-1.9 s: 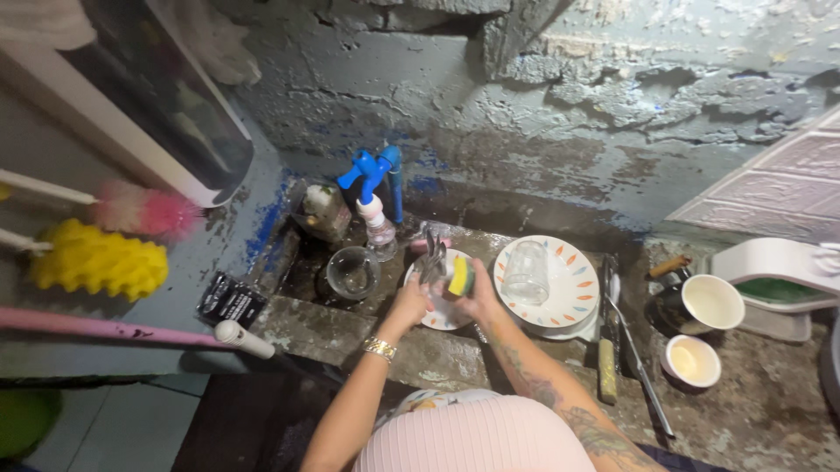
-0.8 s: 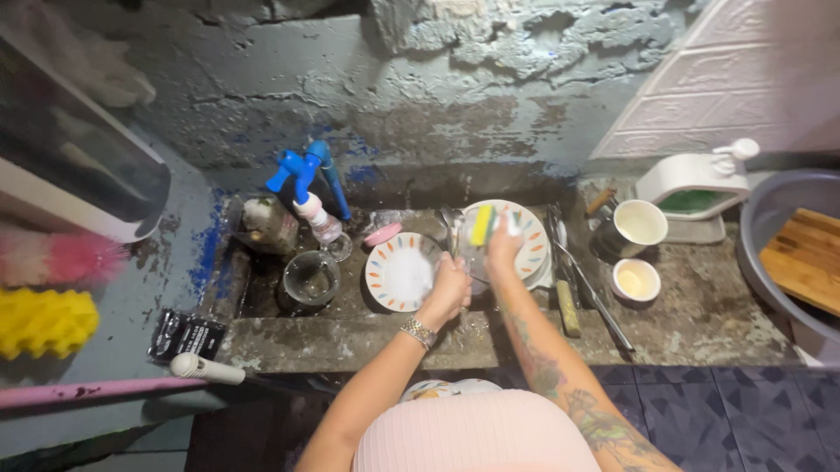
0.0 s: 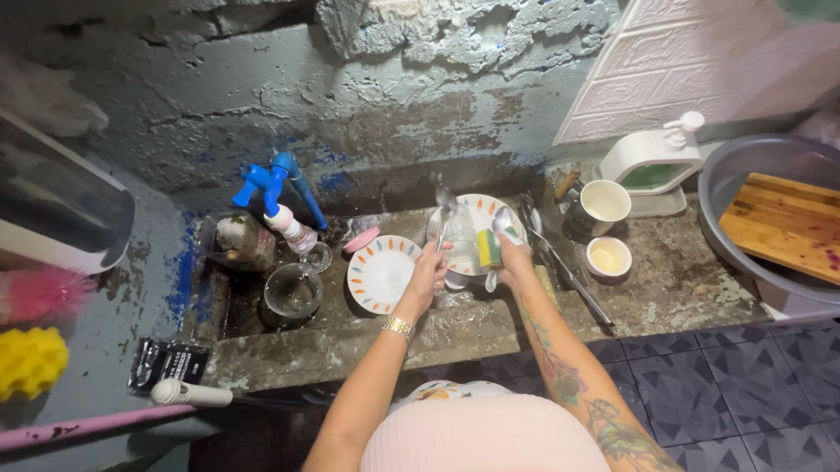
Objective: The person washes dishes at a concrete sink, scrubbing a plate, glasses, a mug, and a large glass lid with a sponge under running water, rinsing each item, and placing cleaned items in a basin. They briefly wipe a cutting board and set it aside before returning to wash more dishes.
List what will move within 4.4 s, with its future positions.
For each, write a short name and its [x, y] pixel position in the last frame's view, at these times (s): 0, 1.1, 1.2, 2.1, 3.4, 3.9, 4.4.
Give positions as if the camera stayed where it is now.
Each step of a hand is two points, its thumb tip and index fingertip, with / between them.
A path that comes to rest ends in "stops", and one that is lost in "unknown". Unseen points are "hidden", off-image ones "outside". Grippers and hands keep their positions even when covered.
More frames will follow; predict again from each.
yellow and green sponge: [488, 248] [469, 232] [478, 236] [494, 224] [484, 223] [486, 239] [383, 269]
bunch of metal spoons: [444, 216] [466, 211] [469, 215] [485, 211] [474, 243] [463, 240] [450, 238]
left hand: [441, 255]/[450, 247] [474, 257]/[477, 260] [471, 258]/[470, 259] [465, 247]/[463, 250] [474, 257]/[469, 251] [478, 264]/[452, 225] [407, 286]/[393, 249]
right hand: [498, 233]/[497, 231] [484, 228]/[482, 225] [495, 226]/[495, 223] [505, 211]/[508, 207] [494, 228]/[491, 220] [495, 238]/[493, 233] [533, 213]/[563, 194]

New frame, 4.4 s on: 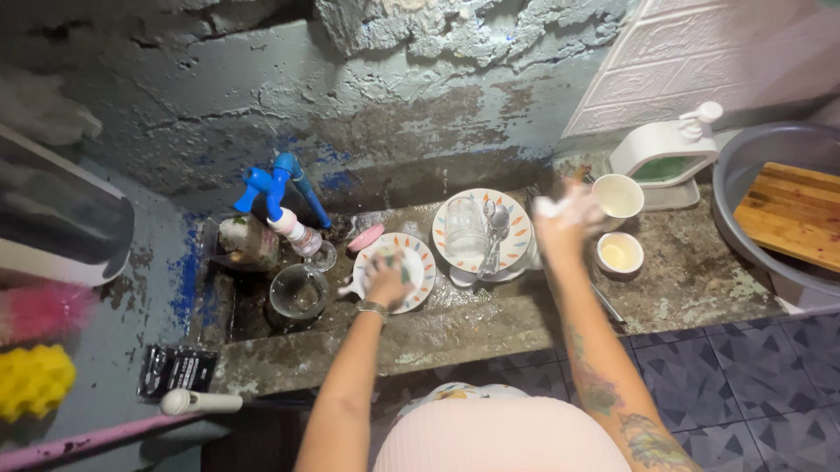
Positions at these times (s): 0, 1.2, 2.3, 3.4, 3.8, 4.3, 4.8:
yellow and green sponge: [390, 270] [422, 189] hidden [392, 271] [436, 256] [514, 229] hidden
black mug with white interior: [613, 199] [441, 225] [426, 219] [490, 231] stops
small white ramekin: [618, 253] [618, 253] [618, 253] [618, 253] [620, 254] [526, 227] [492, 228]
small knife with wooden handle: [577, 176] hidden [472, 223] [540, 220] [538, 227] stops
left hand: [415, 287]/[400, 250] [414, 177]/[413, 170] [454, 237]/[454, 215] [411, 291]/[409, 259] [425, 273]/[407, 245] [505, 249]/[513, 226] [479, 240]/[479, 241]
right hand: [543, 210]/[573, 189] [474, 199]/[475, 199] [458, 238]/[456, 225] [528, 227]/[536, 223] [625, 256]/[648, 240] [528, 219]/[523, 216] [487, 209]/[480, 213]

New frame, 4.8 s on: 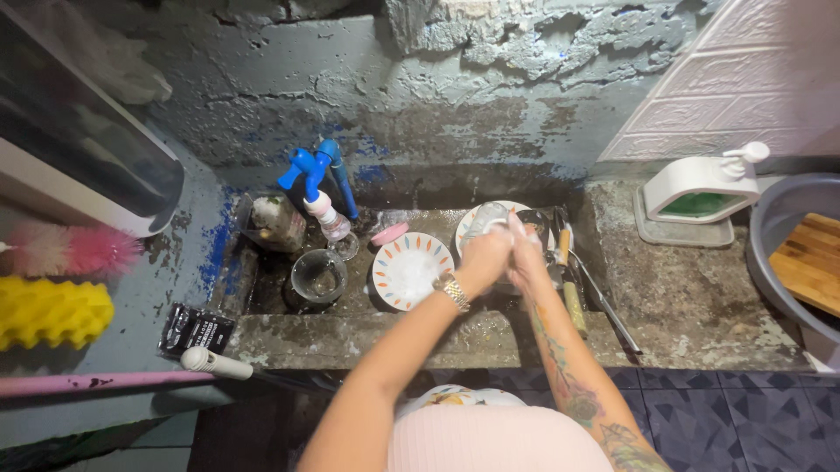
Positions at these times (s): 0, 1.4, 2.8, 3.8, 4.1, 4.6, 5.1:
yellow and green sponge: hidden [409, 262] hidden [477, 219] [496, 230] [526, 248] [514, 296]
small white ramekin: [520, 233] [653, 264] stops
clear glass jug with handle: [318, 278] [316, 270] [439, 233] [439, 237] [475, 224] [496, 215] [527, 209]
left hand: [504, 245]/[503, 245] [310, 276]/[304, 266] [420, 249]/[410, 216] [428, 258]/[418, 226] [454, 228]/[438, 208] [466, 225]/[489, 191] [504, 205]/[533, 189]
right hand: [516, 215]/[508, 218] [530, 225]/[531, 221] [428, 249]/[425, 236] [469, 222]/[482, 210] [502, 233]/[475, 218] [513, 253]/[522, 247] [558, 208]/[539, 215]

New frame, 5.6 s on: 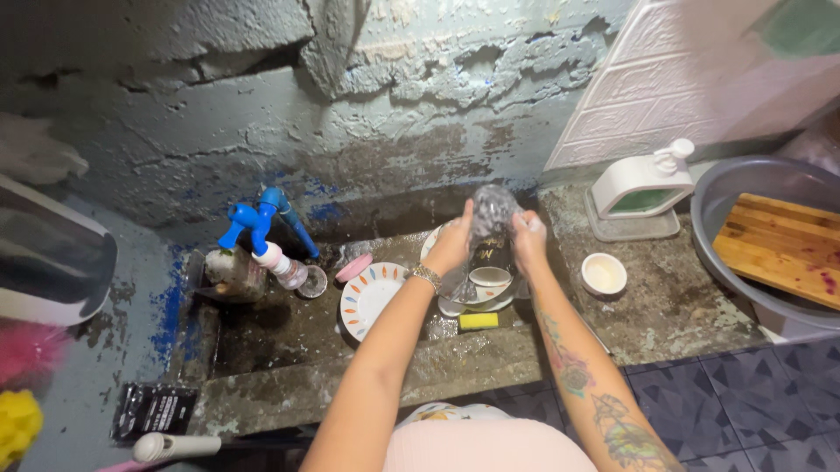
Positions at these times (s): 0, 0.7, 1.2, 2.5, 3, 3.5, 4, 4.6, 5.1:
left hand: [468, 236]/[468, 197] [469, 248]/[473, 222] [502, 247]/[509, 240] outside outside outside outside outside outside
right hand: [515, 217]/[516, 224] [506, 221]/[515, 218] [522, 248]/[533, 228] outside outside outside outside outside outside

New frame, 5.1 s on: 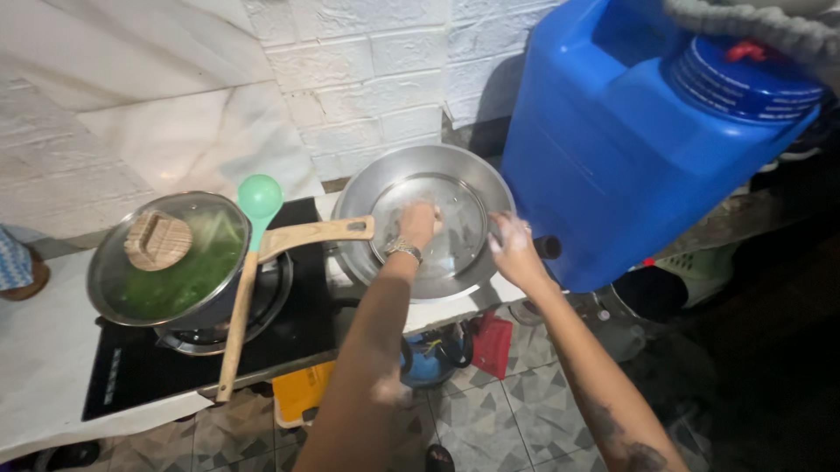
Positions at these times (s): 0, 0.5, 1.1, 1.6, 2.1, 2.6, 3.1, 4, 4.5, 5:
glass lid with wooden knob: [428, 223] [454, 213] [484, 363] outside outside outside outside outside outside outside
left hand: [437, 216]/[435, 212] [462, 204]/[463, 192] [517, 281]/[513, 266] [247, 390]/[249, 379] outside outside outside outside outside outside
right hand: [494, 237]/[496, 214] [547, 224]/[558, 198] [647, 265]/[660, 265] [296, 346]/[327, 347] [62, 450]/[61, 434] outside outside outside [4, 401]/[27, 398] outside

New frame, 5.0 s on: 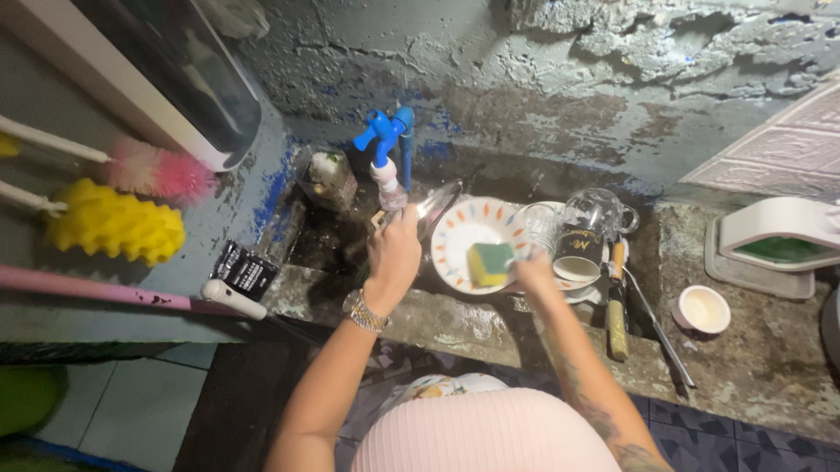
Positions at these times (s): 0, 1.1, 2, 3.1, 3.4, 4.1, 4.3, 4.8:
yellow and green sponge: [491, 264] [513, 238] [467, 235] [504, 224] [528, 212] [490, 187] [483, 251] [461, 215]
glass lid with wooden knob: [430, 210] [481, 254] stops
white bowl with colorful patterned rim: [482, 245] [507, 218] [479, 217] [454, 218] [478, 211] [471, 226] [485, 206] [375, 237]
left hand: [407, 224]/[411, 217] [448, 216]/[449, 199] [453, 244]/[465, 236] [432, 246]/[440, 221] [476, 251]/[472, 227] [466, 231]/[469, 211] [480, 229]/[482, 214] [388, 268]/[399, 262]
right hand: [512, 260]/[511, 246] [536, 239]/[541, 220] [471, 255]/[449, 242] [488, 213]/[480, 207] [514, 213]/[514, 204] [496, 191]/[492, 181] [505, 203]/[480, 197] [454, 196]/[452, 196]

